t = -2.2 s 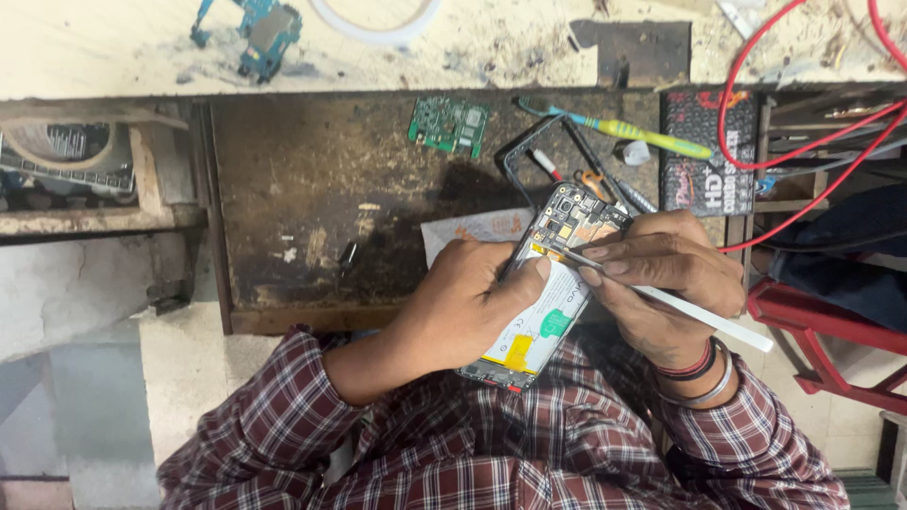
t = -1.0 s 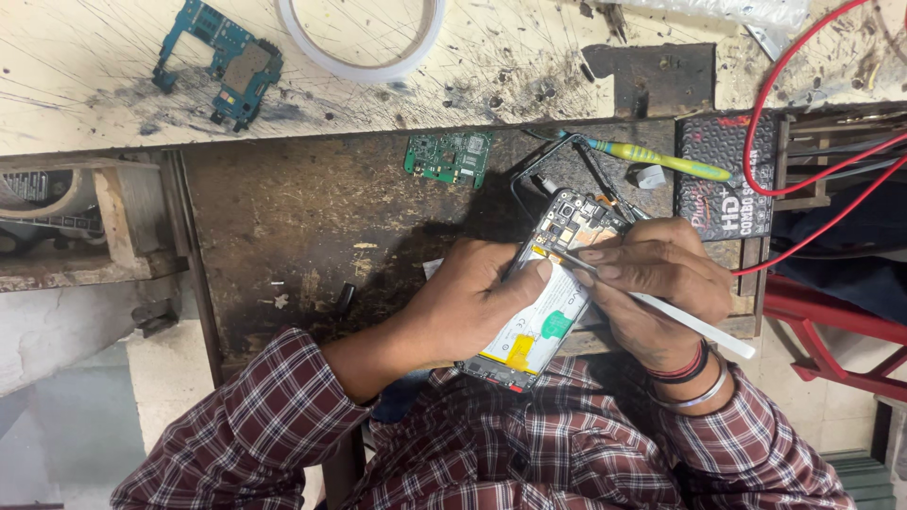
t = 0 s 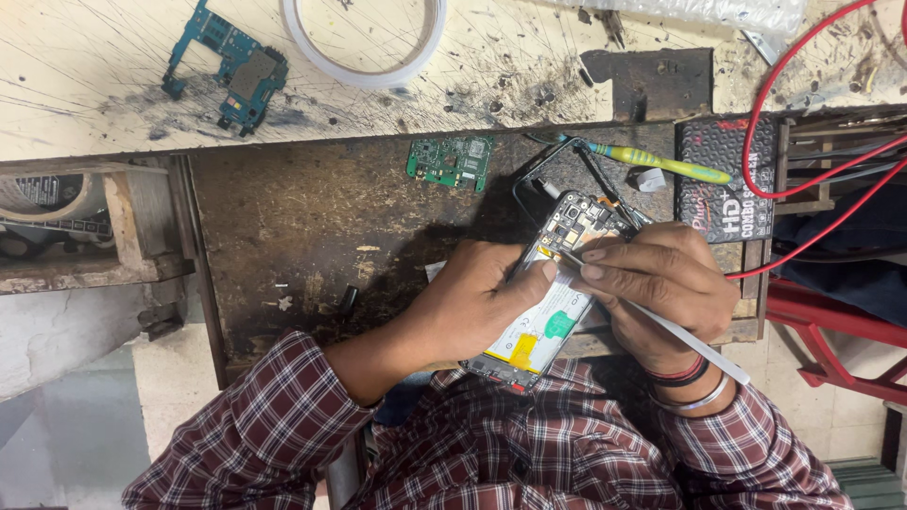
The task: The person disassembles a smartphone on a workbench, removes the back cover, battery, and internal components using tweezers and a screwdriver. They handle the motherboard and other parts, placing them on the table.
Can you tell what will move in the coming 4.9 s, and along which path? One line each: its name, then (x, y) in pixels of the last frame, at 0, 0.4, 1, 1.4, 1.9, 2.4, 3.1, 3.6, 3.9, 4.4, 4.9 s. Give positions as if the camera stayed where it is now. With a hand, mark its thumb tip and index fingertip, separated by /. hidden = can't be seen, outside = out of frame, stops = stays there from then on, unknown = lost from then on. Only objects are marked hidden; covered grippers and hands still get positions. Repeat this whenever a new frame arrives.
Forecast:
opened smartphone with white battery: (546, 292) (546, 292) (548, 294) (548, 293) (551, 292) (550, 293) (546, 287) (538, 265) (536, 251) (542, 248) (529, 247)
metal tweezers: (652, 316) (653, 318) (660, 311) (665, 306) (707, 310) (671, 313) (665, 304) (681, 259) (756, 261) (694, 256) (670, 241)
left hand: (554, 269)/(539, 295) (553, 269)/(540, 292) (556, 269)/(538, 299) (558, 271)/(543, 298) (560, 271)/(548, 294) (559, 270)/(539, 296) (556, 261)/(548, 268) (549, 236)/(544, 249) (543, 220)/(544, 232) (573, 207)/(582, 221) (569, 212)/(571, 224)
right hand: (569, 283)/(589, 269) (572, 281)/(589, 271) (578, 274)/(593, 267) (584, 271)/(599, 264) (611, 282)/(634, 266) (586, 286)/(609, 265) (578, 271)/(598, 258) (607, 240)/(620, 229) (692, 228)/(664, 222) (652, 231)/(664, 203) (670, 257)/(643, 208)

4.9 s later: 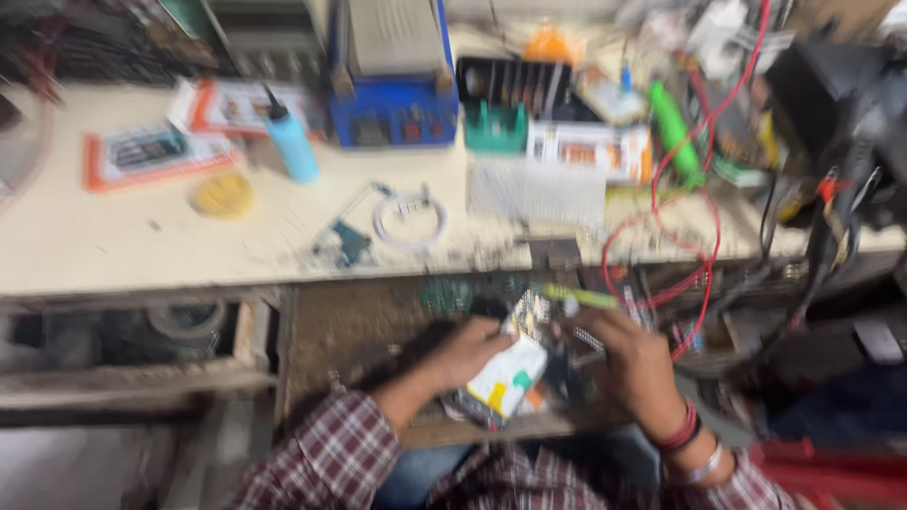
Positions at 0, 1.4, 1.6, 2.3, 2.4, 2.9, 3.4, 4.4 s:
opened smartphone with white battery: (507, 363) (529, 374) stops
metal tweezers: (591, 341) (561, 391) (557, 392) (563, 395) (564, 394) (579, 382) (641, 384) (755, 388)
left hand: (529, 333)/(535, 346) (538, 352)/(534, 369) (538, 350)/(534, 368) (540, 353)/(527, 374) (542, 353)/(527, 374) (541, 353)/(528, 375) (539, 350)/(524, 373) (539, 345)/(542, 364)
right hand: (596, 355)/(568, 320) (568, 355)/(543, 328) (563, 353)/(542, 329) (570, 346)/(558, 331) (571, 345)/(559, 329) (570, 339)/(565, 331) (581, 320)/(588, 324) (745, 381)/(742, 365)

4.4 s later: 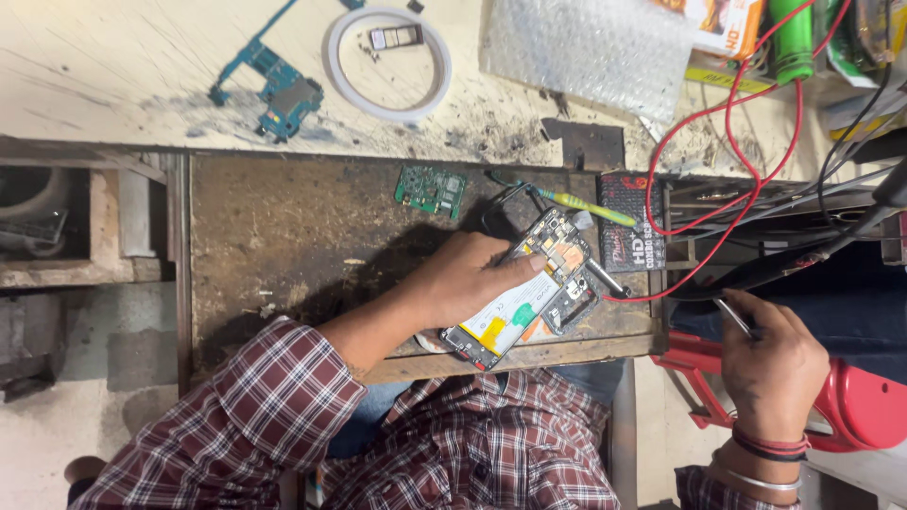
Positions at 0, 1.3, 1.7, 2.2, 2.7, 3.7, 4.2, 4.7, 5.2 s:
metal tweezers: (737, 319) (624, 305) (604, 311) (600, 312) (593, 312) (586, 312) (584, 314) (578, 331) (574, 333)
left hand: (539, 265)/(530, 280) (520, 270)/(506, 289) (522, 276)/(502, 293) (521, 274)/(503, 295) (519, 274)/(498, 294) (516, 272)/(495, 292) (517, 271)/(501, 290) stops
right hand: (728, 310)/(732, 294) (574, 295)/(586, 284) (557, 285)/(571, 277) (553, 289)/(565, 280) (549, 285)/(560, 279) (542, 284)/(553, 278) (537, 286)/(548, 277) (536, 294)/(542, 281) (536, 292)/(539, 280)

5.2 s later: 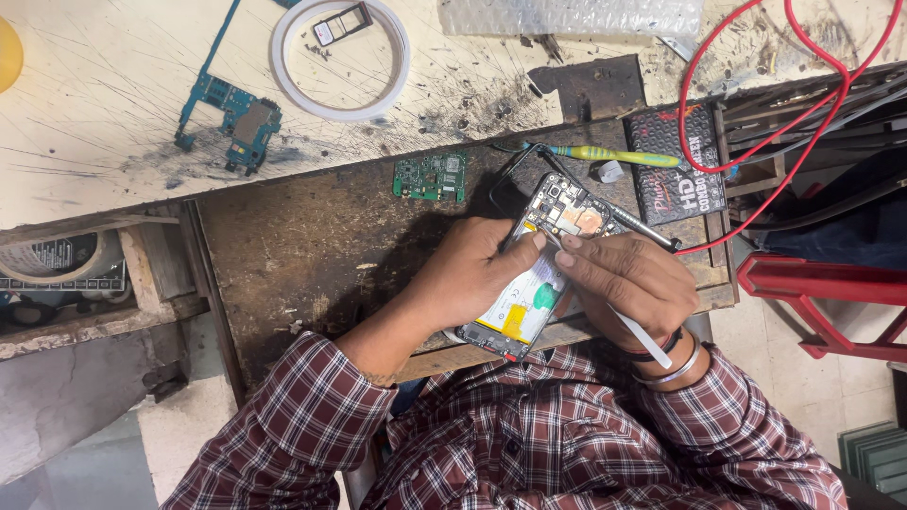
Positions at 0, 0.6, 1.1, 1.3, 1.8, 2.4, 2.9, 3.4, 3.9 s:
metal tweezers: (612, 303) (609, 309) (607, 309) (609, 309) (612, 307) (620, 300) (634, 275) (646, 260) (634, 273)
right hand: (566, 262)/(565, 252) (567, 264)/(564, 255) (572, 262)/(564, 252) (573, 259)/(565, 252) (568, 259)/(570, 253) (574, 255)/(576, 254) (582, 253)/(585, 245) (595, 250)/(598, 239) (572, 253)/(589, 239)

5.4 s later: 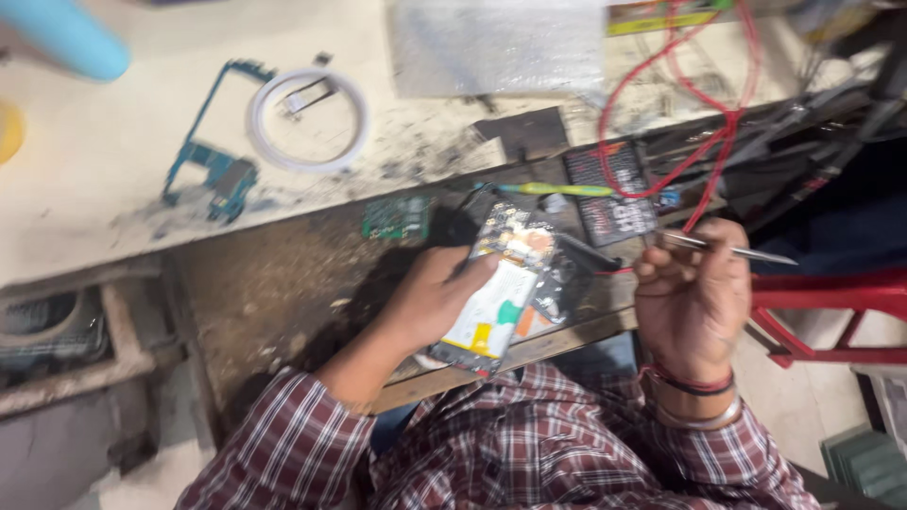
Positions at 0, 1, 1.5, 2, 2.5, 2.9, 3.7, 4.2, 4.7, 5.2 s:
metal tweezers: (723, 248) (799, 182) (789, 139) (657, 131) (650, 78) (633, 81) stops
left hand: (495, 260)/(500, 276) (491, 255)/(499, 271) (498, 255)/(509, 265) (501, 256)/(506, 270) (501, 252)/(503, 267) (500, 246)/(505, 268) (486, 242)/(503, 278) (492, 246)/(500, 275) (511, 269)/(508, 268) (507, 259)/(511, 270)
right hand: (739, 249)/(710, 247) (688, 177)/(709, 173) (664, 160)/(689, 157) (680, 164)/(702, 158) (668, 92)/(672, 71) (697, 91)/(708, 80) (520, 283)/(501, 250) (515, 283)/(505, 245) (512, 284)/(497, 244) (518, 280)/(510, 238)

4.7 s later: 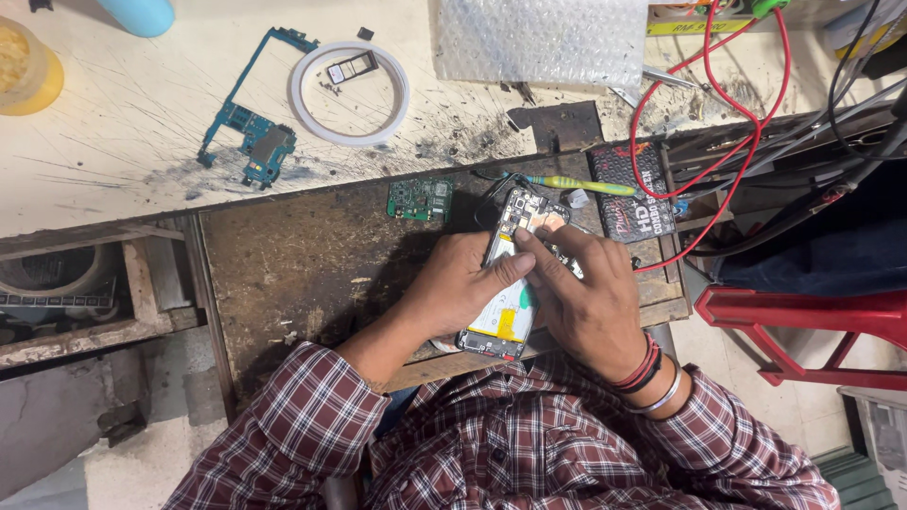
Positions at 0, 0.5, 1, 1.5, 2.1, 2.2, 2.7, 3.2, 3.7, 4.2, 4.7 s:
opened smartphone with white battery: (512, 275) (511, 270) (513, 268) (510, 270) (509, 252) (522, 247) (456, 311) (509, 277) (486, 303) stops
black phone inner frame with cover plate: (536, 238) (536, 238) (536, 238) (536, 238) (536, 238) (536, 238) (536, 238) (554, 214) (562, 215) stops
slim metal screwdriver: (599, 242) (599, 242) (599, 242) (599, 242) (599, 242) (599, 242) (599, 242) (598, 207) (593, 190) stops
left hand: (532, 258)/(526, 259) (528, 248)/(528, 261) (526, 249)/(532, 254) (523, 255)/(529, 257) (513, 259)/(516, 237) (506, 284)/(491, 233) (455, 345)/(419, 250) (453, 345)/(411, 245) (452, 366)/(408, 254) (452, 353)/(415, 264) (459, 354)/(423, 268)
right hand: (530, 274)/(521, 232) (537, 271)/(534, 227) (544, 286)/(552, 240) (545, 285)/(541, 235) (531, 306)/(527, 280) (551, 297)/(542, 270) (520, 313)/(506, 301) (568, 275)/(554, 263) (530, 282)/(510, 264) (592, 228)/(589, 202) (618, 166)/(625, 143)

